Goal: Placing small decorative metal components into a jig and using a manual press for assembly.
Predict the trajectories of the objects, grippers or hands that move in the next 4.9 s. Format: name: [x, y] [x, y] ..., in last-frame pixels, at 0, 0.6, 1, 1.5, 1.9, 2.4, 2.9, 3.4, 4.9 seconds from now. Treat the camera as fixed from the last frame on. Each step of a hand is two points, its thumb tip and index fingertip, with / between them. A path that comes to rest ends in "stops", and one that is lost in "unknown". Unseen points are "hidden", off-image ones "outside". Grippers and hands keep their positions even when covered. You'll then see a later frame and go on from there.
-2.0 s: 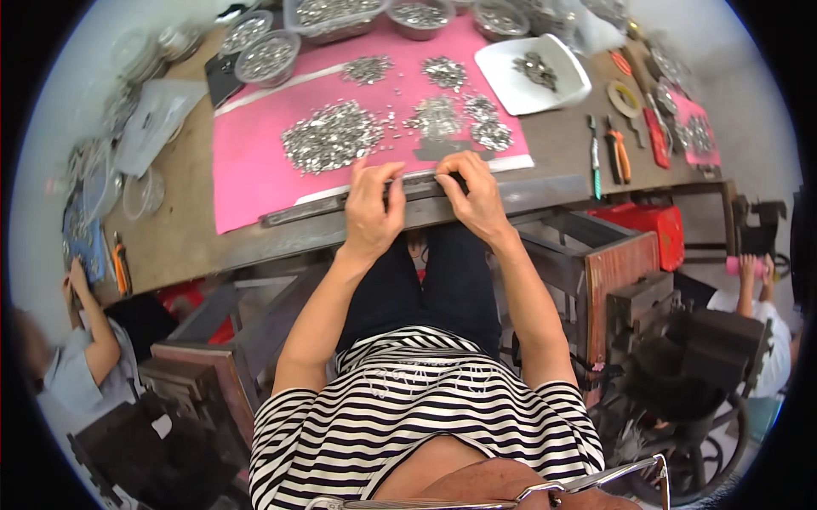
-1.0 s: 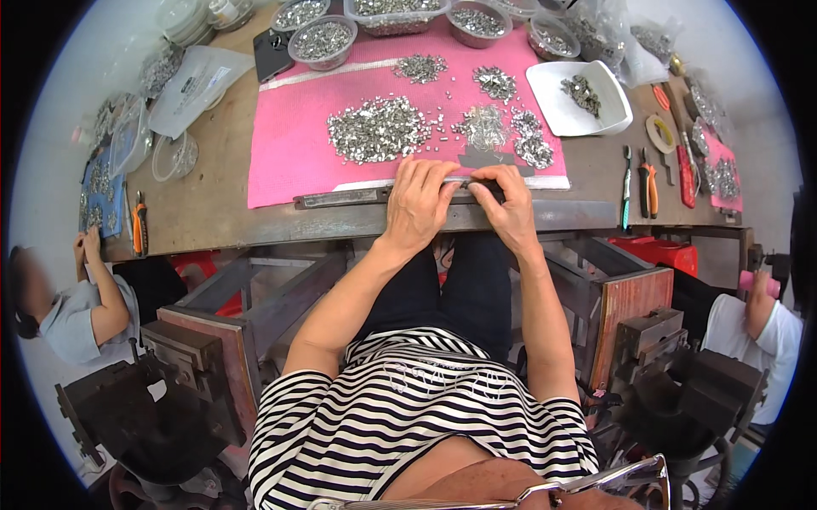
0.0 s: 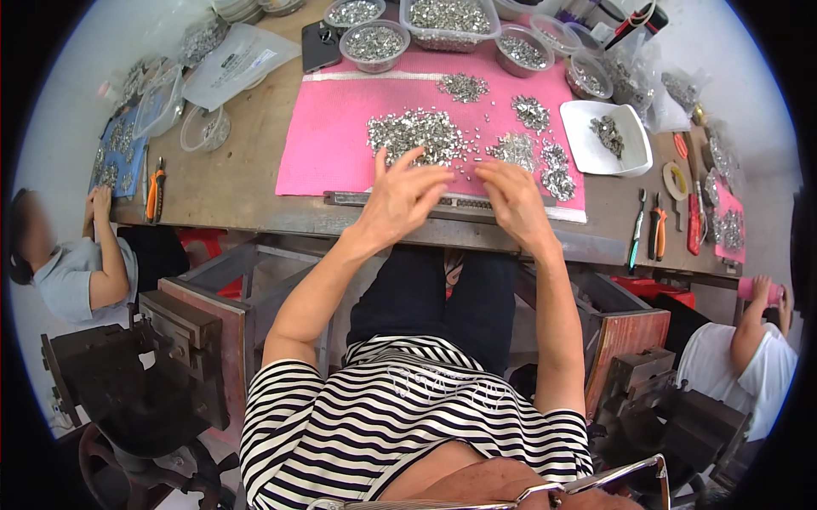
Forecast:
left hand: [444, 192]/[447, 180] [454, 167]/[451, 163] [453, 174]/[451, 170] [453, 204]/[452, 197] [456, 199]/[456, 191] [460, 202]/[455, 187] [467, 198]/[459, 181] [452, 179]/[451, 175] [461, 171]/[457, 169]
right hand: [487, 186]/[479, 171] [470, 176]/[474, 173] [473, 198]/[476, 196] [476, 185]/[478, 182] [476, 161]/[482, 160] [475, 200]/[476, 197] [481, 167]/[486, 164] [474, 206]/[479, 201] [482, 203]/[484, 200]

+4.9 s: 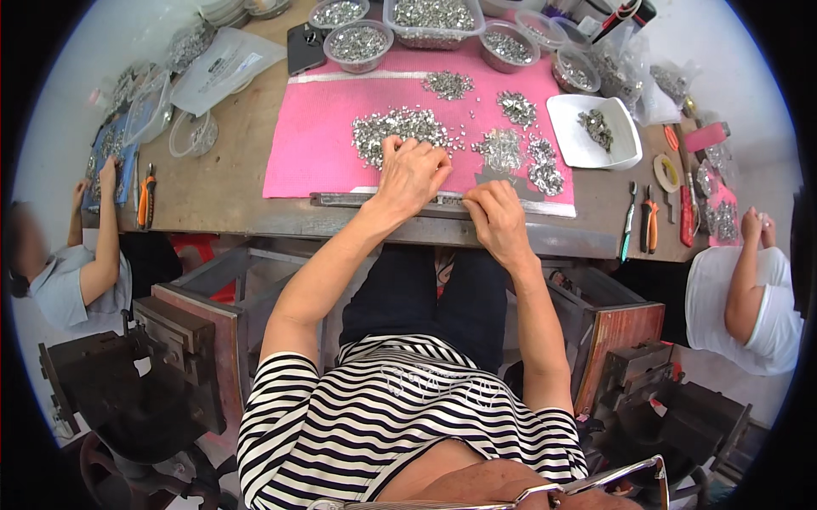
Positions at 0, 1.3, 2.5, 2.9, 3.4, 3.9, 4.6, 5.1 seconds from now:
long slotted metal jig bar: [351, 200] [351, 200] [351, 200] [351, 200] [351, 200] [383, 203] [489, 214] [478, 216]
left hand: [447, 169]/[443, 167] [461, 199]/[459, 191] [453, 161]/[454, 155] [472, 203]/[469, 195] [459, 196]/[464, 189] [372, 202]/[370, 188] [460, 235]/[470, 211] [476, 210]/[477, 193]
right hand: [468, 201]/[470, 198] [477, 200]/[478, 195] [471, 165]/[476, 161] [487, 199]/[488, 196] [485, 200]/[487, 196] [481, 201]/[485, 198] [509, 194]/[513, 186] [522, 202]/[521, 196]

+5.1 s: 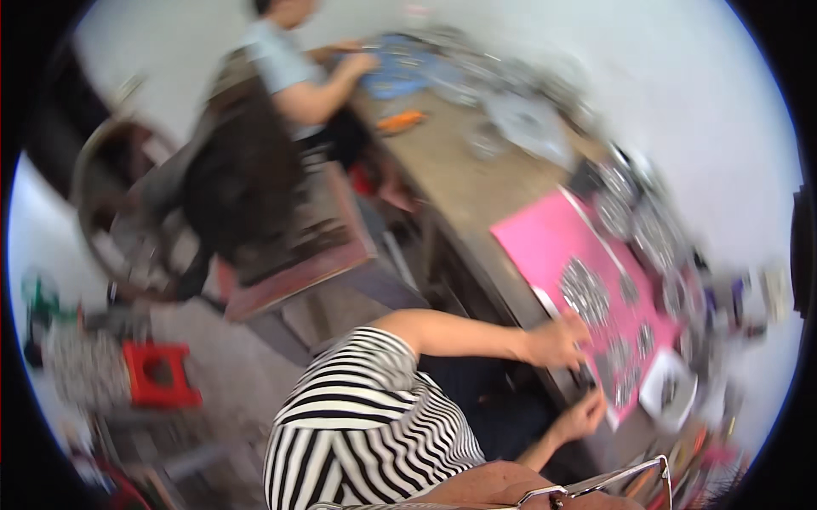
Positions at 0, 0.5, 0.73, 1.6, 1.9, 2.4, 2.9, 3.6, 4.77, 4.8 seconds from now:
left hand: [570, 369]/[582, 359] [573, 365]/[585, 356] [573, 362]/[587, 353] [577, 359]/[590, 351] [577, 356]/[590, 347] [566, 357]/[579, 344] [560, 351]/[577, 344] [551, 354]/[569, 346] stops
right hand: [596, 389]/[597, 385] [603, 377]/[602, 374] [598, 385]/[602, 382] [444, 489]/[454, 484] [422, 486]/[423, 481] [409, 471]/[405, 459] unknown

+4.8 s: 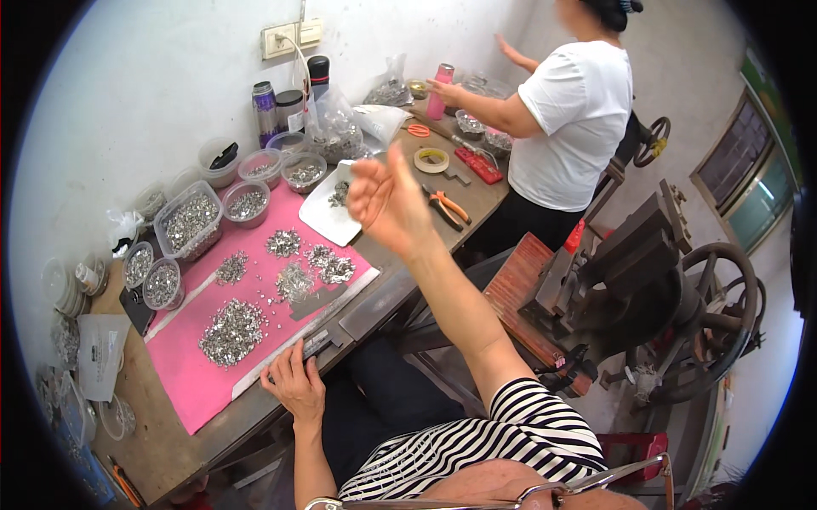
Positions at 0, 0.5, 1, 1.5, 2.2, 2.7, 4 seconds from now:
left hand: [311, 358]/[298, 341] [298, 359]/[287, 344] [295, 361]/[287, 346] [294, 363]/[287, 347] [296, 362]/[290, 346] [298, 365]/[290, 349] [313, 362]/[308, 346]
right hand: [403, 146]/[356, 166] [396, 239]/[369, 256] [382, 248]/[361, 267] [381, 248]/[362, 268] [382, 249]/[365, 269] [378, 251]/[363, 269] [338, 246]/[336, 244]

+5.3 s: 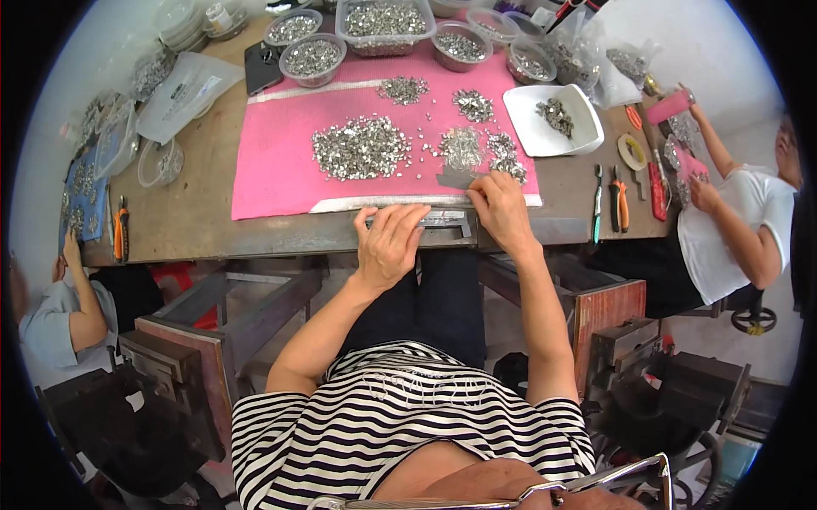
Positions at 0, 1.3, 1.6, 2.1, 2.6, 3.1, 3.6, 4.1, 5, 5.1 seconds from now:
long slotted metal jig bar: [431, 218] [434, 218] [435, 219] [433, 220] [437, 222] [452, 224] [451, 214] stops
left hand: [417, 227]/[424, 207] [419, 228]/[428, 207] [420, 228]/[427, 208] [419, 230]/[426, 210] [423, 231]/[430, 212] [429, 229]/[438, 209] [434, 219]/[441, 202] stops
right hand: [471, 194]/[476, 193] [458, 222]/[456, 215] [461, 234]/[455, 217] [459, 159]/[457, 156] [428, 101]/[435, 101] [437, 101]/[436, 98] [463, 132]/[467, 133] [465, 173]/[465, 171] stops

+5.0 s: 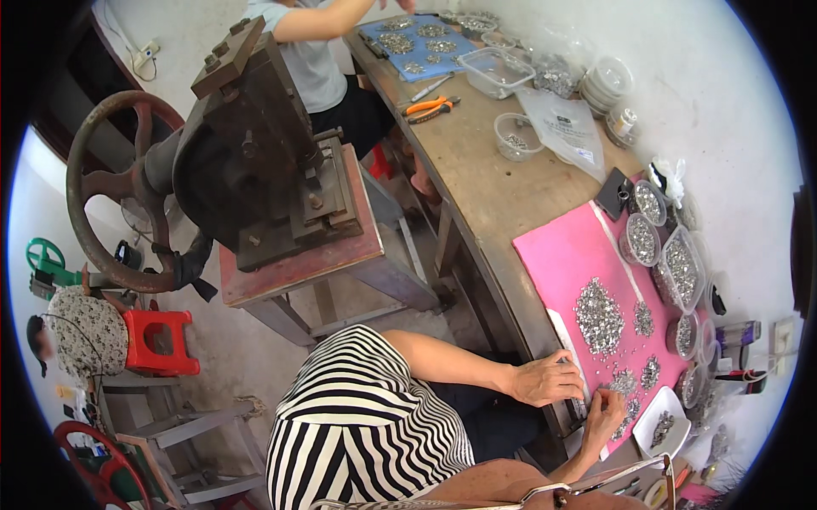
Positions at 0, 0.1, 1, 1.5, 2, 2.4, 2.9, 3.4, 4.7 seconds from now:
long slotted metal jig bar: [576, 404] [576, 405] [578, 404] [577, 405] [564, 377] stops
left hand: [566, 397]/[580, 396] [566, 397]/[579, 396] [565, 396]/[579, 396] [565, 396]/[579, 395] [553, 367]/[567, 364] stops

